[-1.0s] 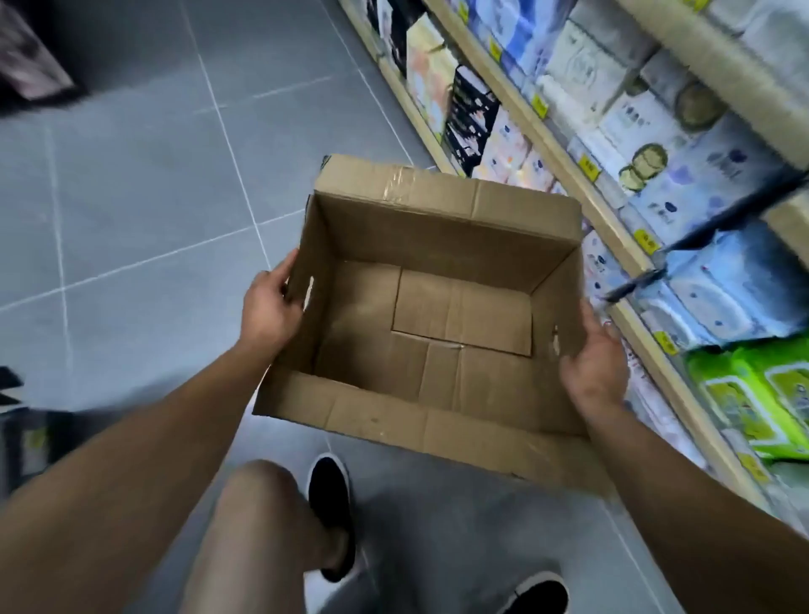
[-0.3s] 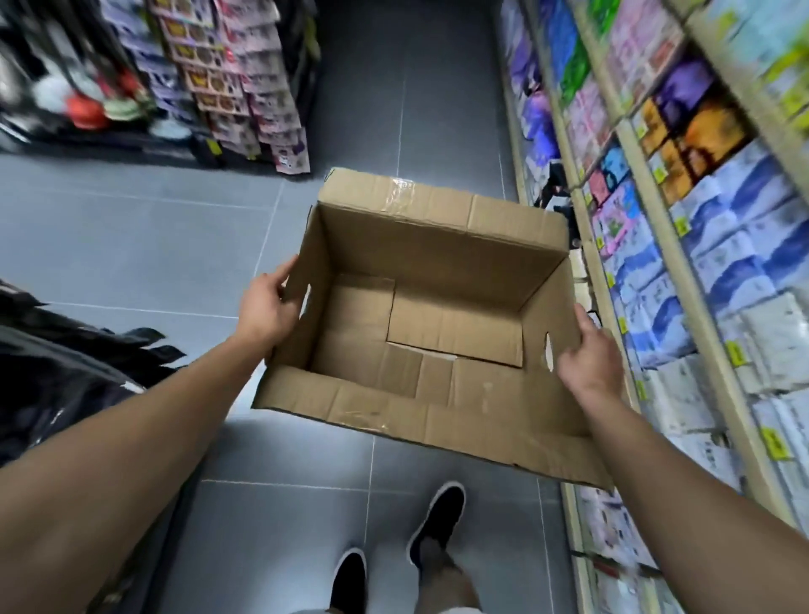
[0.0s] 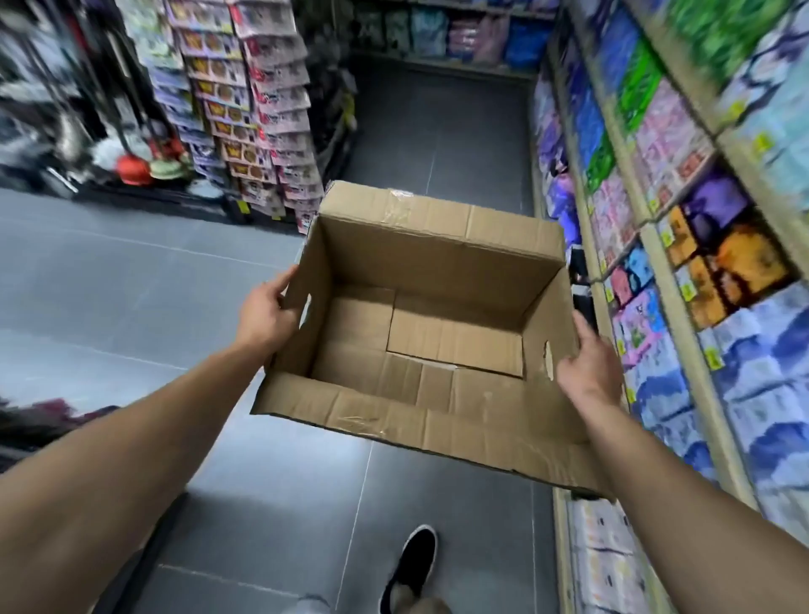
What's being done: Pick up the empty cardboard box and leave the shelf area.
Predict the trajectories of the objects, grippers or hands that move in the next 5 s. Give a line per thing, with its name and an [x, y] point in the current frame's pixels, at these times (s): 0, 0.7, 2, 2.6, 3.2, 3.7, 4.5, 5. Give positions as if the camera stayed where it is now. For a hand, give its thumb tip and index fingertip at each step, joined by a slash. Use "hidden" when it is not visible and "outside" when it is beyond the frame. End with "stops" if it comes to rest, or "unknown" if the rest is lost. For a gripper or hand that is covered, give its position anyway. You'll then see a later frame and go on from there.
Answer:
empty brown cardboard box: [432, 337] [470, 118] outside outside outside outside [498, 30] [497, 66]
left hand: [290, 312]/[297, 267] [386, 102]/[382, 74] outside outside outside outside [470, 29]/[469, 26] [471, 64]/[470, 59]
right hand: [569, 360]/[578, 310] [561, 122]/[562, 91] outside outside outside outside [525, 31]/[526, 29] [520, 69]/[523, 67]

